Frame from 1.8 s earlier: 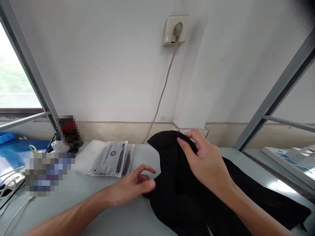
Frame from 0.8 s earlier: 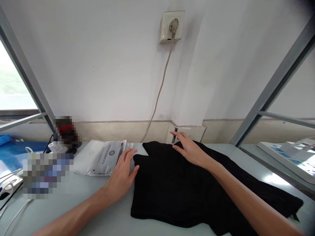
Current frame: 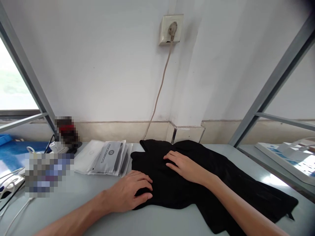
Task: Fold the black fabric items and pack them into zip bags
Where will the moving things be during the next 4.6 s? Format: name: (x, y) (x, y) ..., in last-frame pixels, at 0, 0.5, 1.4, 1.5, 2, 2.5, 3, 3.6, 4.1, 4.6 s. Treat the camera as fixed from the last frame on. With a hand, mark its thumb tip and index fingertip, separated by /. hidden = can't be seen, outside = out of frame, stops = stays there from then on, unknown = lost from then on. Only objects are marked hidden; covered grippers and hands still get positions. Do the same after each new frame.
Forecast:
black fabric balaclava: (162, 178) (157, 194) (156, 198) (156, 198) (156, 195) (154, 192) (153, 187) (155, 196) (156, 196) (159, 202)
left hand: (151, 195)/(155, 193) (149, 190)/(153, 182) (144, 174)/(147, 167) (144, 178)/(149, 168) (144, 173)/(145, 155) (126, 145)/(138, 144) (120, 141)/(135, 143) (145, 177)/(148, 177) (145, 176)/(145, 178) (146, 176)/(153, 180)
right hand: (167, 162)/(163, 162) (166, 161)/(161, 153) (165, 162)/(162, 162) (165, 164)/(165, 166) (168, 153)/(169, 155) (166, 150)/(162, 144) (170, 146)/(165, 145) (166, 156)/(171, 166) (165, 158)/(165, 163) (164, 166)/(162, 165)

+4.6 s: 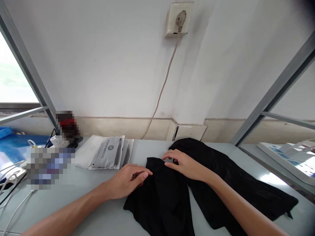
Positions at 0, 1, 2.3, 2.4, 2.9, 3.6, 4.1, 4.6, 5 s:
black fabric balaclava: (160, 198) (157, 171) (156, 174) (156, 174) (157, 173) (148, 160) (152, 168) (150, 163) (148, 161)
left hand: (148, 173)/(154, 177) (150, 183)/(151, 173) (139, 161)/(136, 148) (138, 162)/(139, 149) (131, 159)/(141, 154) (146, 177)/(149, 162) (148, 183)/(156, 174) (142, 170)/(150, 170) (145, 177)/(149, 168)
right hand: (165, 163)/(163, 162) (167, 193)/(153, 163) (163, 159)/(160, 151) (162, 165)/(159, 153) (166, 159)/(161, 157) (163, 164)/(158, 157) (163, 163)/(160, 160) (160, 175)/(156, 165) (159, 181)/(155, 163)

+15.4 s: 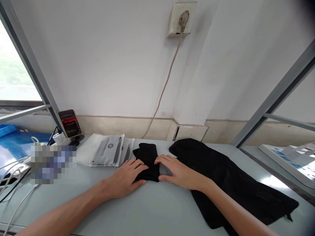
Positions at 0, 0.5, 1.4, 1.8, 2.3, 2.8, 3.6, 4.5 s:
black fabric balaclava: (147, 161) (147, 161) (147, 161) (147, 161) (147, 161) (147, 161) (146, 160) (152, 169)
left hand: (145, 181)/(151, 170) (145, 181)/(151, 170) (146, 181)/(151, 170) (145, 181)/(151, 170) (145, 181)/(151, 170) (145, 175)/(148, 169) (143, 168)/(145, 168) (142, 167)/(144, 149)
right hand: (159, 177)/(155, 166) (159, 177)/(155, 167) (159, 177)/(155, 166) (159, 178)/(154, 167) (159, 177)/(155, 166) (159, 174)/(155, 166) (156, 179)/(154, 166) (161, 157)/(167, 164)

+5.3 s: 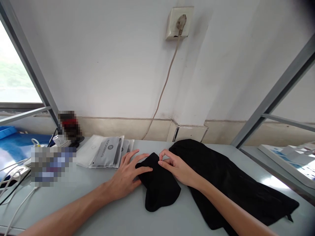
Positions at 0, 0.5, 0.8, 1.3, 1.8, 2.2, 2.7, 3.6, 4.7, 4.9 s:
black fabric balaclava: (158, 182) (153, 176) (155, 173) (152, 168) (151, 168) (159, 176) (163, 178) (165, 182) (161, 178) (159, 195)
left hand: (137, 174)/(152, 170) (133, 169)/(145, 169) (141, 166)/(138, 175) (143, 161)/(130, 171) (147, 167)/(148, 178) (144, 166)/(139, 175) (144, 169)/(145, 174) (144, 171)/(145, 160) (150, 177)/(145, 177) (150, 176)/(149, 170)
right hand: (159, 161)/(162, 164) (161, 165)/(155, 161) (161, 167)/(163, 170) (165, 163)/(172, 177) (158, 160)/(165, 167) (162, 164)/(154, 160) (167, 164)/(158, 169) (159, 167)/(158, 167) (163, 158)/(159, 153) (159, 167)/(154, 163)

